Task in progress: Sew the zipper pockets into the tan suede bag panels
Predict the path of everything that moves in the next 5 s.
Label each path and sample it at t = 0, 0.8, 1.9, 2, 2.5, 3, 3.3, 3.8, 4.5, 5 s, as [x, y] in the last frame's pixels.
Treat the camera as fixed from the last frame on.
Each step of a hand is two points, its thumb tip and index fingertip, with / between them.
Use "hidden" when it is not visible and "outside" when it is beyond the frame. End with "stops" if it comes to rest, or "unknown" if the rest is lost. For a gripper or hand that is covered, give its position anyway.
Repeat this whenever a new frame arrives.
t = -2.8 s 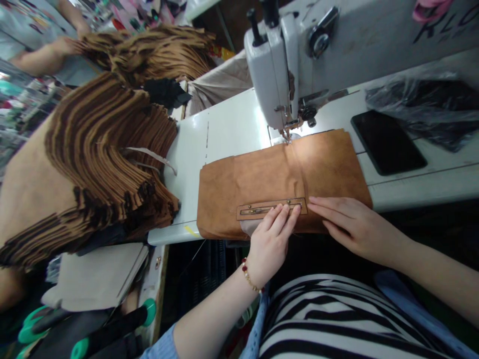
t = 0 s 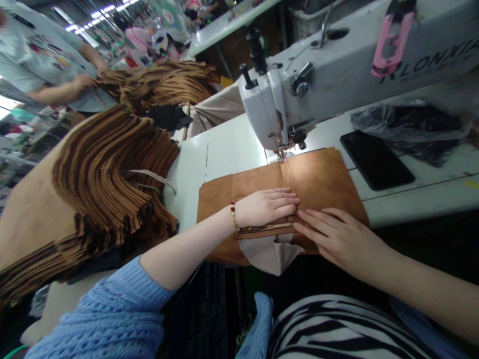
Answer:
left hand: [289, 215]/[299, 216] [298, 190]/[296, 189] [280, 219]/[297, 215] [280, 220]/[297, 216] [287, 215]/[291, 214] [283, 207]/[291, 207] [284, 196]/[291, 198] [296, 197]/[290, 195] [291, 201]/[296, 184] [281, 218]/[294, 214]

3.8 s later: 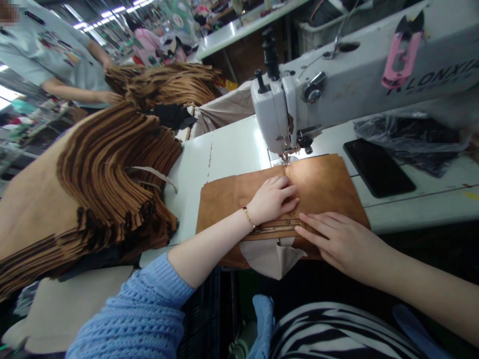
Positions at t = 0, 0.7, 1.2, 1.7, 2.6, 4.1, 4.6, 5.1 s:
tan suede panel with zipper pocket: [282, 209] [282, 209] [282, 211] [282, 213] [281, 217] [272, 184] stops
left hand: [299, 201]/[293, 198] [294, 204]/[299, 188] [283, 221]/[297, 218] [284, 221]/[296, 217] [286, 223]/[298, 217] [276, 178]/[286, 176] [273, 171]/[285, 169] [273, 185]/[286, 176]
right hand: [319, 245]/[299, 231] [322, 243]/[299, 230] [323, 243]/[300, 231] [327, 242]/[300, 232] [330, 238]/[302, 231] [306, 190]/[288, 185] [303, 181]/[284, 177] [306, 180]/[290, 177]

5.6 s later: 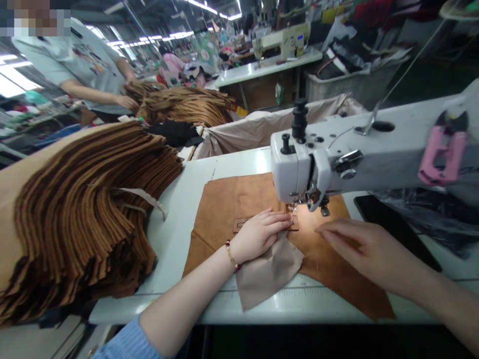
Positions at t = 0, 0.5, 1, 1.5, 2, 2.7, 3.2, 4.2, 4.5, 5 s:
pink thread snips: [445, 149] [444, 158] [322, 228] [311, 227] [308, 225] [314, 223] hidden hidden hidden hidden
left hand: [279, 232]/[294, 225] [285, 232]/[296, 230] [283, 241]/[295, 227] [281, 239]/[296, 224] [283, 239]/[297, 226] [287, 239]/[300, 227] [287, 239]/[299, 228] [286, 238]/[297, 224] [286, 236]/[297, 222] [285, 233]/[296, 221]
right hand: [327, 237]/[316, 234] [463, 156]/[401, 168] [320, 233]/[327, 237] [313, 228]/[320, 234] [311, 228]/[316, 234] [315, 224]/[322, 232] unknown

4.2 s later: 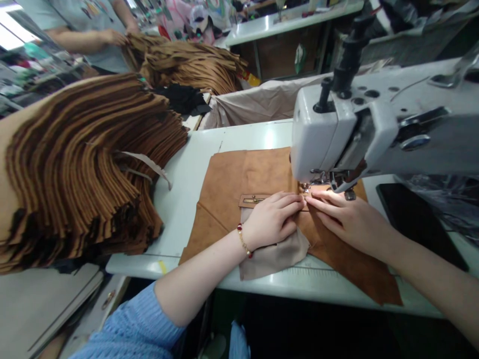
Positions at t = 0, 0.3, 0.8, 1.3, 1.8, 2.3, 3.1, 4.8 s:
tan suede panel with zipper pocket: [283, 206] [283, 203] [282, 202] [283, 197] [283, 191] [283, 190] [282, 190] [283, 256]
left hand: [294, 220]/[308, 206] [294, 217]/[307, 204] [293, 214]/[307, 203] [293, 211]/[305, 203] [292, 204]/[303, 199] [291, 202]/[302, 197] [292, 201]/[303, 196] [301, 214]/[298, 221]
right hand: [322, 213]/[306, 200] [321, 210]/[306, 197] [323, 208]/[308, 197] [324, 208]/[307, 197] [326, 206]/[310, 198] stops

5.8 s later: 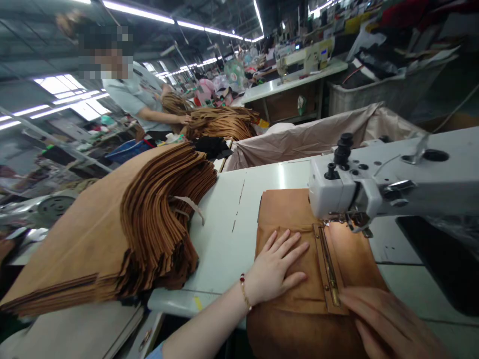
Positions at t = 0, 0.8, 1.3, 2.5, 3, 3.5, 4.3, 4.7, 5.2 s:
tan suede panel with zipper pocket: [318, 271] [324, 273] [324, 275] [324, 278] [323, 278] [321, 281] [327, 282] [327, 277] [327, 278]
left hand: [305, 276]/[307, 243] [287, 298]/[297, 287] [279, 288]/[289, 275] [266, 287]/[284, 281] [256, 331]/[267, 284] [311, 311]/[335, 297] [337, 327]/[338, 294] [331, 304]/[336, 292] [329, 299]/[331, 290]
right hand: [366, 334]/[339, 310] [348, 311]/[328, 295] [338, 314]/[329, 288] [334, 311]/[328, 303] [358, 334]/[330, 305] [350, 341]/[327, 305] outside [367, 310]/[352, 300] [347, 308]/[335, 288]

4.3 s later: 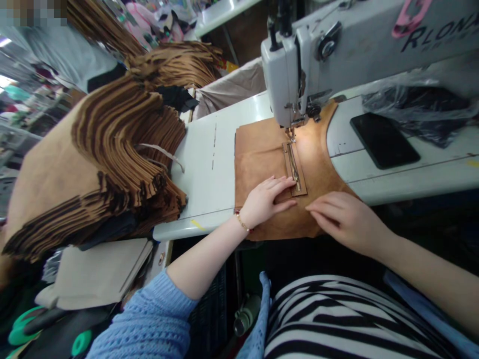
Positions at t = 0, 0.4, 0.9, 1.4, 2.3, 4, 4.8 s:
left hand: [296, 203]/[297, 184] [292, 192]/[296, 185] [291, 189]/[293, 184] [289, 189]/[293, 184] [295, 196]/[300, 190] [285, 202]/[302, 191] [284, 203]/[302, 191]
right hand: [316, 218]/[306, 214] [315, 184]/[306, 183] [301, 186]/[294, 180] [306, 182]/[294, 180] [305, 192]/[301, 184] [302, 173]/[297, 168] [312, 167]/[301, 169]

